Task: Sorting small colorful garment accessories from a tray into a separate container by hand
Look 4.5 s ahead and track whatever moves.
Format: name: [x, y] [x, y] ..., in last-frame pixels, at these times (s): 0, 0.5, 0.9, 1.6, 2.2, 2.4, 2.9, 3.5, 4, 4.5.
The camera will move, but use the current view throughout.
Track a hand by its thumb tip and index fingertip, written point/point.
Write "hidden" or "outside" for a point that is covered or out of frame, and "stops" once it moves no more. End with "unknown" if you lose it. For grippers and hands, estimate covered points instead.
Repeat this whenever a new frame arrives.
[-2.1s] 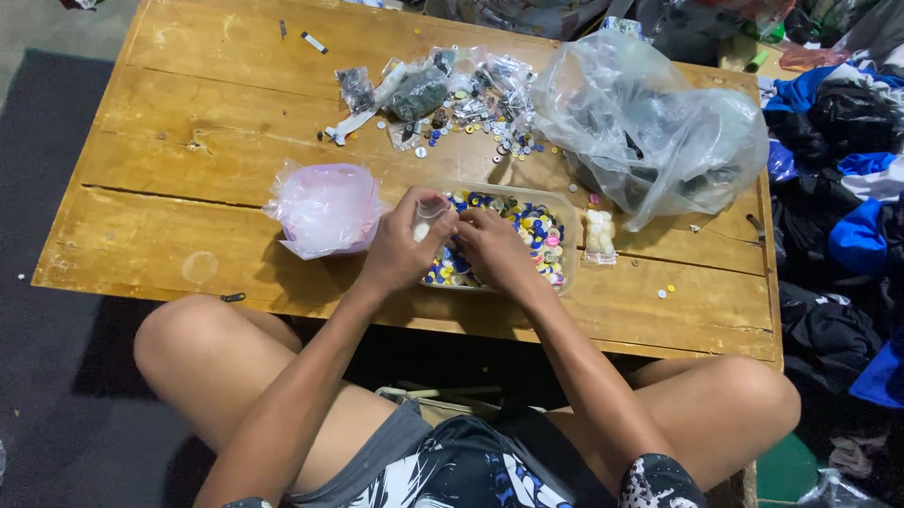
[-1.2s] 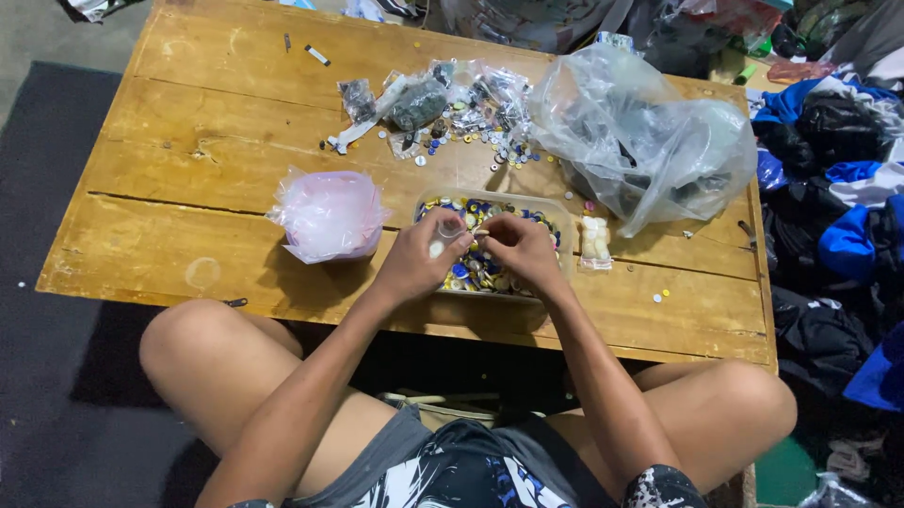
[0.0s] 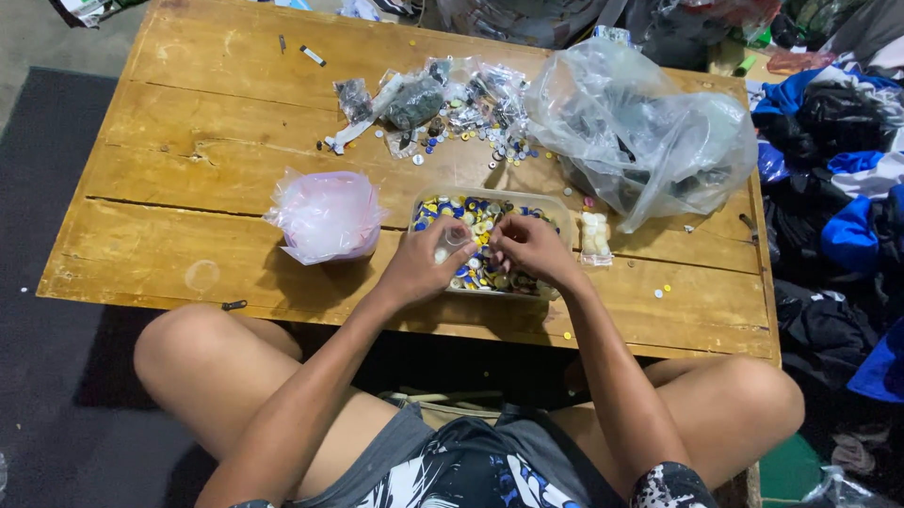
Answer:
small clear plastic bag of white buttons: [448, 246] [431, 235] [452, 232] [456, 235] [474, 238] [474, 241] [468, 241] [480, 240] [468, 228] [488, 244]
left hand: [473, 247]/[469, 233] [461, 234]/[453, 222] [477, 237]/[474, 218] [477, 237]/[483, 234] [502, 246]/[494, 233] [500, 246]/[494, 233] [495, 241]/[487, 227] [503, 247]/[498, 233] [494, 226]/[484, 222] [502, 256]/[497, 242]
right hand: [493, 244]/[488, 244] [482, 239]/[482, 237] [512, 223]/[500, 212] [500, 242]/[497, 222] [505, 245]/[494, 239] [511, 240]/[507, 230] [494, 249]/[486, 242] [506, 246]/[497, 236] [519, 233]/[513, 213] [515, 230]/[516, 215]

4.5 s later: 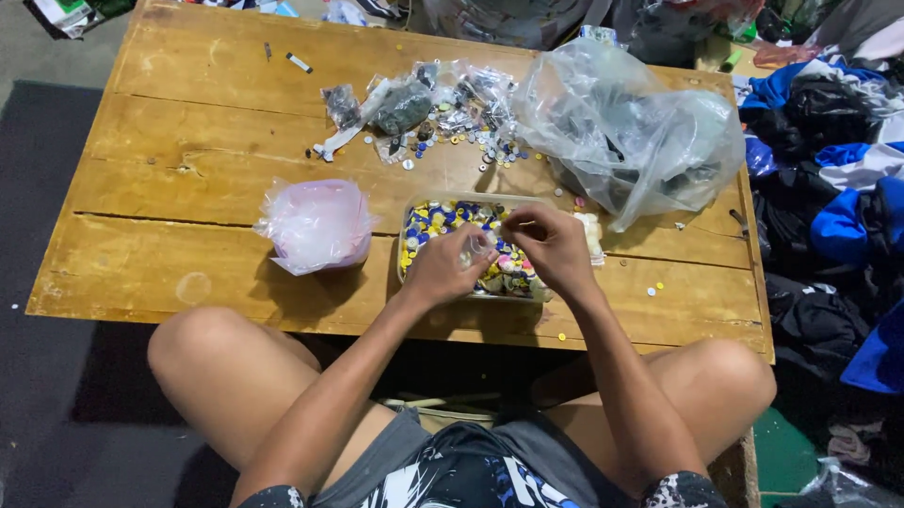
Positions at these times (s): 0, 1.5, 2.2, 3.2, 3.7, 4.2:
small clear plastic bag of white buttons: [476, 248] [443, 224] [467, 241] [465, 241] [467, 244] [472, 245]
left hand: [491, 260]/[485, 246] [457, 236]/[452, 203] [487, 251]/[479, 233] [484, 240]/[479, 235] [487, 243]/[482, 239] [481, 262]/[483, 238]
right hand: [503, 234]/[503, 219] [505, 239]/[490, 224] [489, 224]/[485, 212] [510, 244]/[502, 236] [505, 224]/[498, 209] [501, 215]/[496, 203]

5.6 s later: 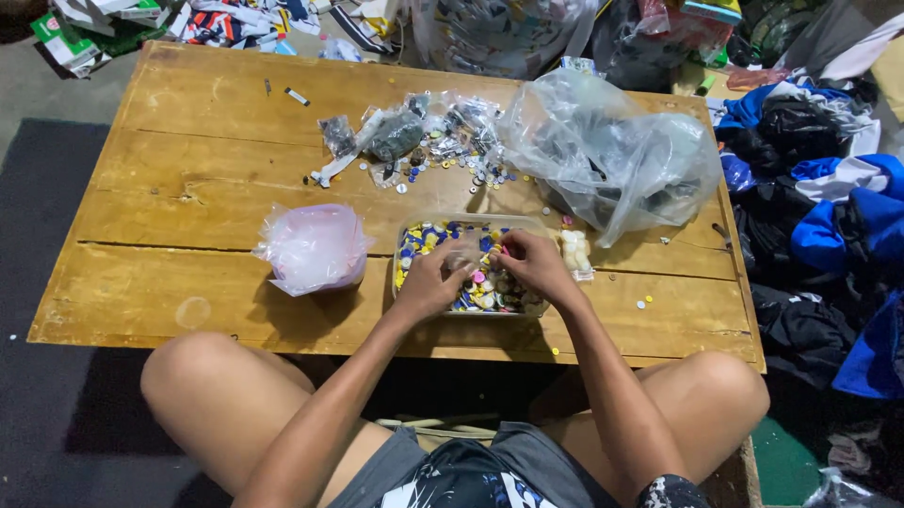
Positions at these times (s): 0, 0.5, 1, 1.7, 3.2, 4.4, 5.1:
left hand: [473, 271]/[473, 242] [480, 280]/[475, 243] [477, 277]/[471, 263] [470, 275]/[471, 260] [476, 263]/[469, 241] [470, 253]/[458, 239] [482, 267]/[477, 255]
right hand: [495, 260]/[494, 245] [503, 255]/[494, 239] [505, 253]/[495, 238] [505, 252]/[491, 237] [512, 238]/[503, 207] [483, 258]/[483, 251] [496, 237]/[492, 223]

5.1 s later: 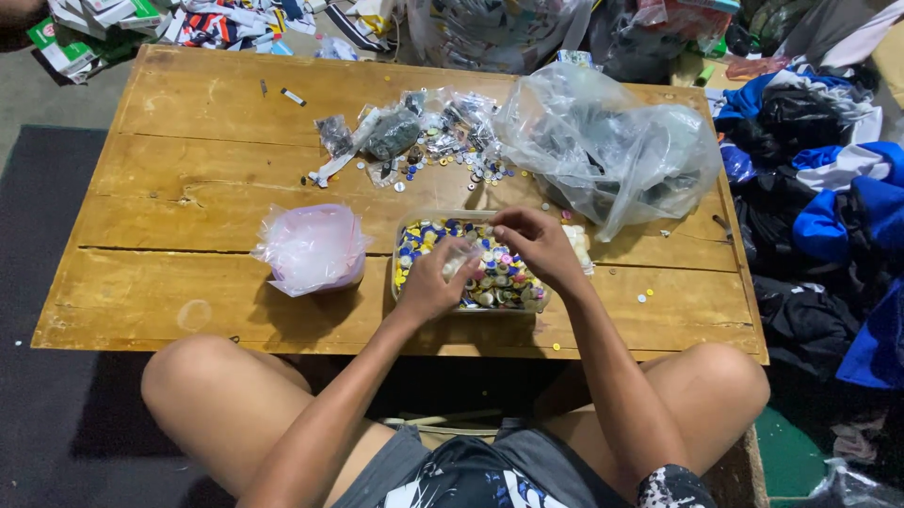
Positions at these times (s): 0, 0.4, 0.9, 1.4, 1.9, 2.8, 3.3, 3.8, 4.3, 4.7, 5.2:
small clear plastic bag of white buttons: [460, 260] [463, 265] [447, 256] [440, 253] [439, 252] [442, 252] [454, 258] [462, 267] [466, 251] [440, 241] [448, 245]
left hand: [481, 263]/[475, 251] [483, 269]/[480, 258] [468, 249]/[467, 241] [458, 242]/[459, 235] [458, 241]/[458, 236] [458, 243]/[457, 238] [472, 257]/[469, 245] [475, 281]/[478, 251] [472, 276]/[473, 240] [453, 249]/[444, 223] [457, 262]/[454, 240]
right hand: [494, 232]/[489, 219] [480, 245]/[474, 233] [472, 265]/[476, 231] [480, 252]/[472, 233] [495, 248]/[482, 232] [484, 241]/[476, 230] [488, 240]/[483, 229] [484, 248]/[478, 233] [513, 233]/[499, 223] [480, 270]/[471, 260] [487, 257]/[480, 249]

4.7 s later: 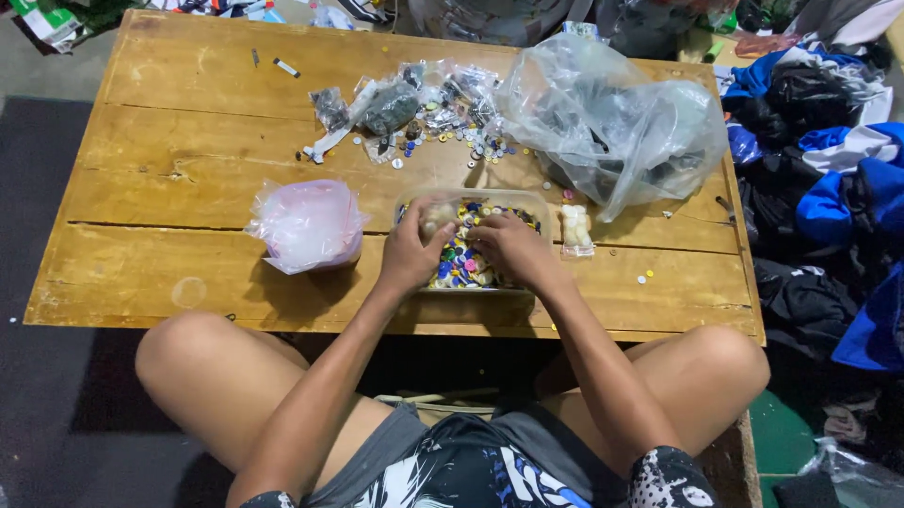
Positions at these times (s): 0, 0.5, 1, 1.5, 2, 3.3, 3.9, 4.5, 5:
small clear plastic bag of white buttons: [438, 219] [446, 223] [462, 245] [458, 239] [453, 240] [462, 246] stops
left hand: [451, 227]/[442, 200] [455, 240]/[452, 217] [467, 262]/[471, 236] [464, 250]/[469, 231] [469, 249]/[476, 230] [479, 262]/[476, 244] [459, 271]/[478, 229] [459, 259]/[473, 233] [456, 259]/[470, 236]
right hand: [479, 249]/[469, 239] [485, 235]/[478, 227] [478, 228]/[469, 219] [495, 223]/[487, 211] [485, 241]/[475, 225] [476, 230]/[472, 222] [471, 245]/[471, 234] [478, 234]/[475, 225] [477, 238]/[472, 223]

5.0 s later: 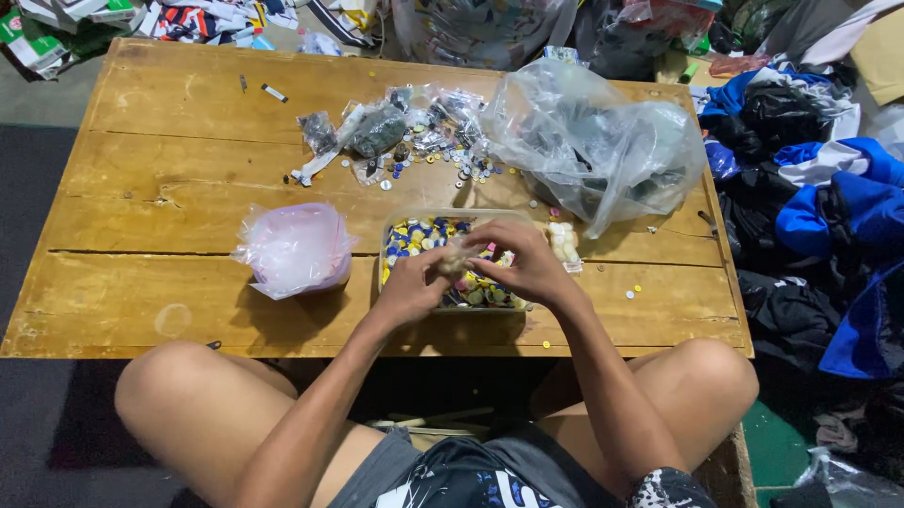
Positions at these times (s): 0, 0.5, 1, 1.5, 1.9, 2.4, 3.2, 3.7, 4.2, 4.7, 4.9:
left hand: [447, 280]/[460, 257] [457, 276]/[463, 272] [459, 279]/[465, 268] [464, 296]/[477, 264] [454, 288]/[459, 272] [468, 284]/[462, 261] [459, 260]/[458, 254] [465, 255]/[463, 253] [466, 259]/[464, 254] stops
right hand: [467, 260]/[462, 245] [473, 258]/[466, 245] [474, 273]/[473, 259] [482, 277]/[472, 261] [477, 277]/[469, 262] [481, 280]/[467, 246] [478, 257]/[477, 241] [487, 249]/[476, 234] [477, 259]/[470, 252] [475, 243]/[470, 225] [482, 236]/[471, 226]

